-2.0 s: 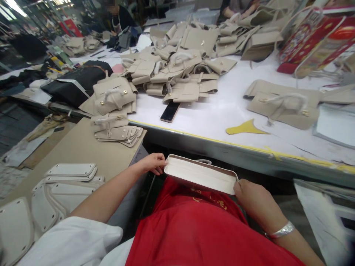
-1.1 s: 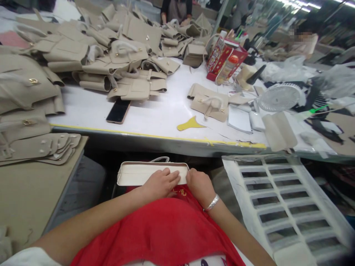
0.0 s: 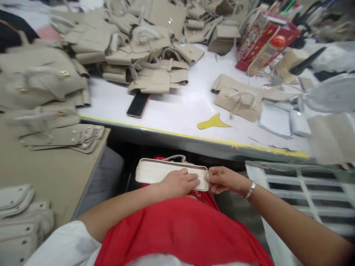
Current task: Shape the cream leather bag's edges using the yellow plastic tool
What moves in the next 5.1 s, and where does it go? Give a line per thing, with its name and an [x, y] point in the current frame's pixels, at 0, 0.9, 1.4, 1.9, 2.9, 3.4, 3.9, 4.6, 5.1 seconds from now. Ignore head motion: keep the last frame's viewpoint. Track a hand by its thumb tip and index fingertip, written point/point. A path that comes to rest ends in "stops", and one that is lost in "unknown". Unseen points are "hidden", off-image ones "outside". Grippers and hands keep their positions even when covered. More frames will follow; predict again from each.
left hand: [194, 196]/[198, 184] [145, 169]/[138, 167] [191, 167]/[193, 167] [187, 171]/[189, 172] [138, 166]/[151, 163] [166, 186]/[170, 174] [178, 192]/[181, 190] [180, 185]/[177, 187] [178, 183]/[177, 184]
right hand: [202, 178]/[210, 180] [203, 176]/[213, 184] [202, 169]/[199, 169] [199, 174]/[201, 174] [151, 165]/[158, 160] [192, 179]/[195, 178] [202, 197]/[199, 196] [199, 189]/[204, 197] [188, 187]/[181, 194]

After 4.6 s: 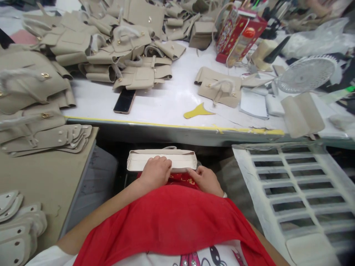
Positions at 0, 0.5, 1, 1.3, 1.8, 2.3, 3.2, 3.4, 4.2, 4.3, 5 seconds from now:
cream leather bag: [162, 160] [162, 159] [163, 159] [165, 160] [164, 161] [165, 160] [170, 161] [170, 161] [166, 167] [166, 166] [167, 164]
yellow plastic tool: [199, 112] [199, 112] [199, 112] [199, 112] [199, 112] [199, 112] [190, 112] [193, 119] [211, 158] [212, 157] [195, 157]
left hand: [170, 168]/[168, 170] [168, 166]/[167, 168] [154, 167]/[152, 168] [146, 166]/[145, 167] [130, 166]/[130, 168] [156, 163]/[161, 148] [194, 121]/[189, 114] [193, 137]/[191, 135] [202, 145]/[197, 161] [201, 143]/[197, 160] [194, 137]/[194, 154]
right hand: [188, 169]/[194, 176] [178, 169]/[171, 176] [162, 167]/[154, 175] [154, 166]/[146, 176] [129, 172]/[128, 177] [177, 131]/[174, 139] [191, 116]/[199, 109] unknown

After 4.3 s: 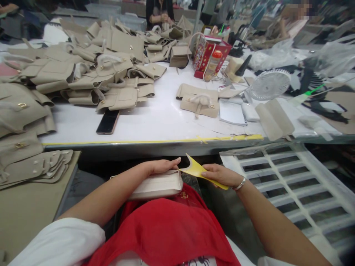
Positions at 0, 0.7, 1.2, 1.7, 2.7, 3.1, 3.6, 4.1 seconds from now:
cream leather bag: [151, 185] [153, 183] [149, 185] [147, 187] [146, 187] [145, 189] [147, 184] [144, 180]
yellow plastic tool: [197, 170] [181, 171] [183, 174] [183, 176] [183, 179] [182, 180] [164, 170] [202, 183]
left hand: [181, 158]/[181, 176] [177, 152]/[178, 170] [176, 158]/[176, 171] [176, 162]/[173, 174] [175, 164]/[172, 174] [173, 166]/[171, 174] [151, 169]/[153, 163] [178, 196]/[176, 167]
right hand: [199, 176]/[201, 179] [179, 161]/[184, 167] [177, 162]/[184, 167] [177, 163]/[183, 168] [177, 165]/[183, 168] [174, 166]/[180, 169] [155, 159]/[163, 160] [201, 187]/[201, 188]

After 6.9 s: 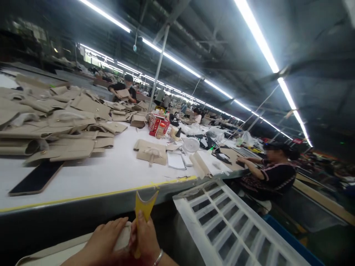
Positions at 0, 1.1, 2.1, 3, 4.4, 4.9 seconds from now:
cream leather bag: [72, 250] [81, 253] [78, 249] [80, 247] [81, 250] [84, 243]
yellow plastic tool: [144, 209] [79, 231] [30, 246] [55, 248] outside outside
left hand: [126, 246]/[129, 220] outside/[25, 245] outside/[25, 254] [15, 251]/[35, 241] outside/[28, 245] [20, 242]/[33, 245]
right hand: [141, 211]/[134, 223] [84, 231]/[92, 221] [0, 254]/[32, 239] [35, 244]/[64, 236] outside outside

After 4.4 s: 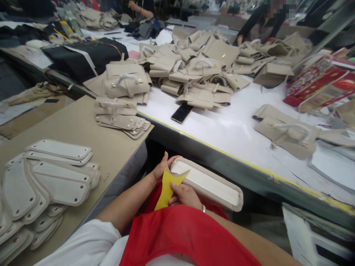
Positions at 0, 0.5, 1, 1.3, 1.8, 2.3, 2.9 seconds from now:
cream leather bag: [207, 184] [209, 181] [203, 182] [206, 184] [203, 184] [204, 186] [201, 179]
yellow plastic tool: [168, 188] [174, 184] [171, 182] [225, 149] [255, 143] stops
left hand: [167, 152]/[182, 156] [182, 153]/[184, 158] [194, 163]/[192, 158] [178, 151]/[184, 155] [183, 162]/[184, 158] [184, 160]/[185, 160] [180, 185]/[184, 159]
right hand: [170, 182]/[170, 191] [175, 180]/[172, 189] [173, 179]/[167, 183] [225, 151]/[222, 158] [248, 187]/[238, 185] [244, 195]/[233, 188] [248, 173]/[225, 173]

